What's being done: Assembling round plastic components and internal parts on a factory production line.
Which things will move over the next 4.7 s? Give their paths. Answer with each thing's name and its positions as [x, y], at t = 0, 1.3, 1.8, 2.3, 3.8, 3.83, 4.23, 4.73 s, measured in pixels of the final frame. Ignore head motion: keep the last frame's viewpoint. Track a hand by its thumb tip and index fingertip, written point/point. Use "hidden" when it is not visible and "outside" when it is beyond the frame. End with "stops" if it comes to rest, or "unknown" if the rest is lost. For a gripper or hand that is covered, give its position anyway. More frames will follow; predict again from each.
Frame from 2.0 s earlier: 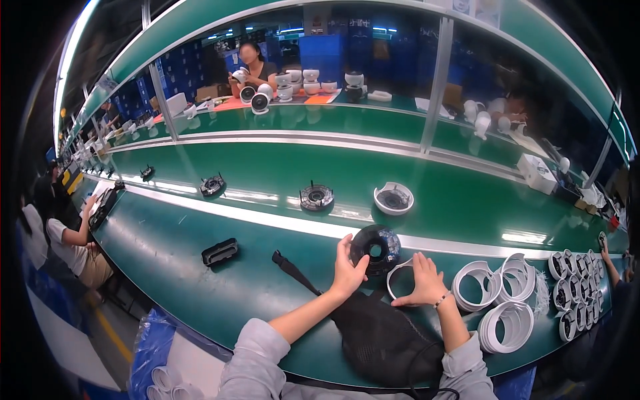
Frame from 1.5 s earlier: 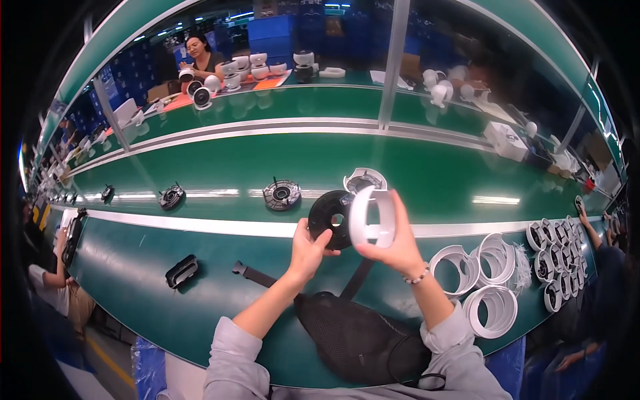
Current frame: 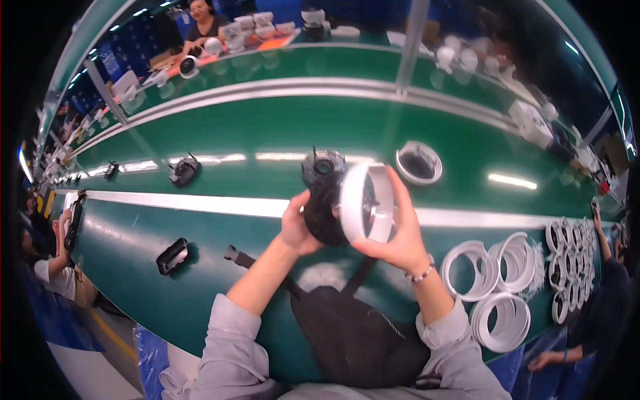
black round housing with circuit board: [328, 212] [364, 214] [373, 218] [376, 227] [365, 232] [368, 231] [401, 196] [435, 183]
white plastic ring: [367, 205] [375, 212] [376, 218] [380, 224] [366, 233] [368, 232] [403, 195] [435, 182]
black round housing with circuit board: [324, 167] [324, 167] [324, 167] [324, 167] [324, 167] [324, 167] [324, 167] [470, 187]
left hand: [306, 191]/[347, 188] [330, 191]/[367, 196] [331, 194]/[366, 202] [335, 198]/[370, 207] [347, 206]/[377, 217] [351, 214]/[376, 218] [356, 174]/[368, 177] [436, 167]/[431, 157]
right hand: [357, 241]/[394, 170] [363, 251]/[401, 174] [349, 263]/[388, 187] [354, 271]/[391, 190] [356, 278]/[377, 204] [355, 277]/[379, 203] [403, 274]/[429, 224] [439, 299]/[447, 299]

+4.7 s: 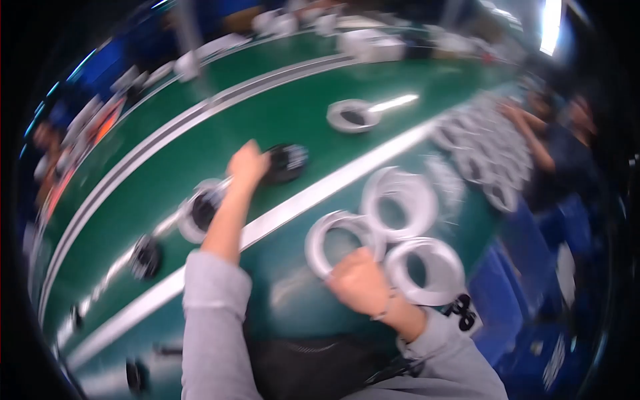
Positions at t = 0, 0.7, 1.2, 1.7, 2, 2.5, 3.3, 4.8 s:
black round housing with circuit board: [285, 162] [203, 204] [199, 232] [201, 262] [192, 262] [195, 261] stops
white plastic ring: [341, 246] [272, 277] [277, 275] [194, 266] [183, 270] [193, 264] stops
left hand: [257, 157]/[249, 150] [183, 220]/[185, 209] [180, 249]/[181, 236] [176, 261]/[193, 244] [153, 252]/[186, 230] [162, 256]/[193, 231] [160, 258]/[196, 232] [189, 248]/[186, 234]
right hand: [332, 286]/[340, 283] [295, 308]/[293, 303] [280, 302]/[273, 240] [207, 298]/[206, 215] [202, 302]/[191, 220] [202, 297]/[207, 216] [206, 303]/[207, 218] [203, 295]/[206, 227]

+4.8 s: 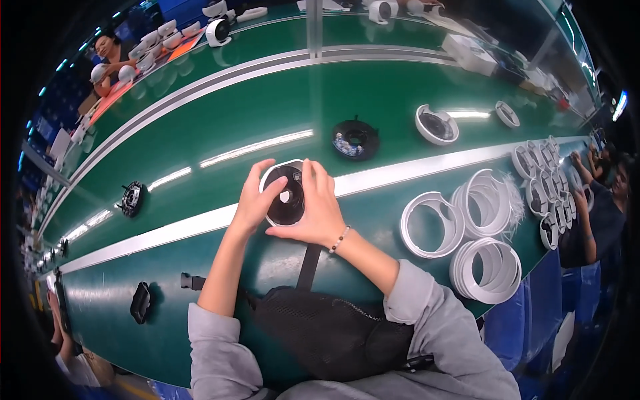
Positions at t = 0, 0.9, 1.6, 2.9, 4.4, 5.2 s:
black round housing with circuit board: [285, 195] [267, 154] [267, 154] [313, 165] [288, 202] [183, 187]
white plastic ring: [285, 193] [266, 152] [266, 152] [314, 164] [289, 206] [183, 186]
black round housing with circuit board: [355, 140] [355, 140] [347, 194] [331, 258] stops
left hand: [279, 177]/[277, 163] [341, 109]/[319, 76] [334, 179]/[339, 162] [290, 152]/[305, 156] [291, 166]/[287, 169] [161, 178]/[165, 185]
right hand: [275, 231]/[310, 161] [398, 240]/[410, 209] [394, 245]/[399, 236] [349, 147]/[329, 158] [339, 157]/[336, 158] [345, 254]/[354, 203]

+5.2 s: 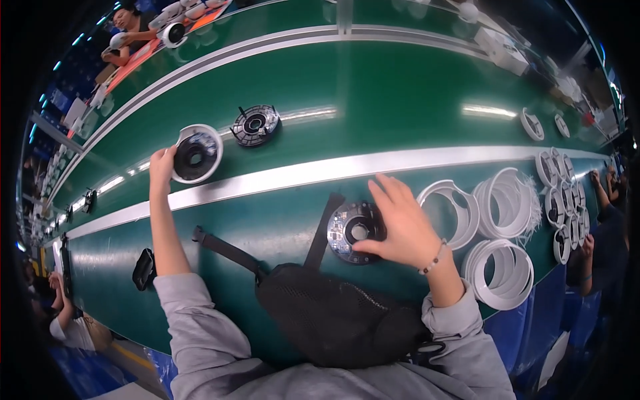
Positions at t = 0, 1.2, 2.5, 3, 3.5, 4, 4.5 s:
black round housing with circuit board: [196, 156] [353, 114] stops
white plastic ring: [196, 154] [353, 113] stops
black round housing with circuit board: [256, 125] [264, 114] [252, 125] [274, 165] [273, 166] [280, 169] [282, 175]
white plastic ring: [447, 214] [433, 210] [357, 122] [284, 160] [286, 164] [285, 168] [283, 175]
left hand: [174, 146]/[177, 153] [254, 114]/[251, 106] [255, 136]/[246, 117] [233, 141]/[292, 131] [240, 137]/[292, 129] [253, 135]/[300, 132] [253, 144]/[303, 143]
right hand: [363, 236]/[378, 183] [429, 234]/[436, 232] [332, 155]/[386, 96] [275, 201]/[336, 106] [275, 208]/[336, 112] [276, 218]/[319, 113] [282, 224]/[312, 123]

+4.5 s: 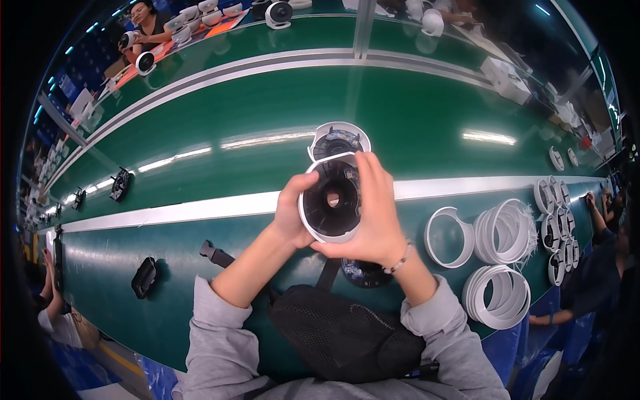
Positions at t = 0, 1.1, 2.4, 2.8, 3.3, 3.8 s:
black round housing with circuit board: [367, 267] [367, 267] [334, 200] [306, 222] [243, 226] [226, 235]
black round housing with circuit board: [333, 198] [277, 151] stops
white plastic ring: [332, 198] [277, 151] stops
white plastic ring: [449, 237] [449, 226] [405, 230] [321, 222] [266, 225] [228, 234]
left hand: [305, 165]/[348, 170] [308, 169]/[310, 146] [318, 209]/[317, 189] [311, 248]/[309, 201] [234, 195]/[285, 191] [218, 198]/[266, 199]
right hand: [325, 242]/[364, 154] [427, 236]/[436, 239] [390, 257]/[421, 201] [314, 256]/[365, 184] [270, 271]/[308, 172] [241, 269]/[277, 186]

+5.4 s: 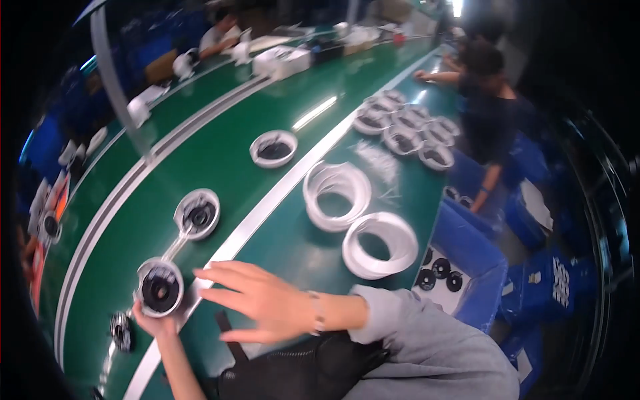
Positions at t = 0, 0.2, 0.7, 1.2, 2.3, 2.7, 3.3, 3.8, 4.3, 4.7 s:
black round housing with circuit board: [160, 289] [145, 289] [137, 288] stops
white plastic ring: [160, 287] [144, 288] [137, 288] stops
black round housing with circuit board: [121, 331] [121, 331] [121, 331] [123, 328] [144, 327] [158, 346] [156, 343] [178, 359] [178, 370] [192, 378]
white plastic ring: [381, 245] [381, 245] [375, 238] [230, 326] [174, 310] [170, 322] [173, 296] [174, 283] [169, 283] [183, 294]
left hand: [138, 296]/[147, 278] [130, 287]/[133, 276] [104, 328]/[91, 320] [137, 327]/[113, 321] [179, 325]/[165, 310] [141, 322]/[164, 295] [156, 313]/[161, 290] [142, 318]/[168, 287] [131, 313]/[163, 290] [139, 315]/[173, 287]
right hand: [230, 326]/[214, 273] [376, 242]/[385, 216] [406, 215]/[401, 204] [222, 297]/[227, 290] [184, 332]/[181, 268] [197, 346]/[154, 267] [188, 307]/[166, 255] [182, 298]/[157, 249] [170, 285]/[159, 251] [193, 309]/[160, 249]

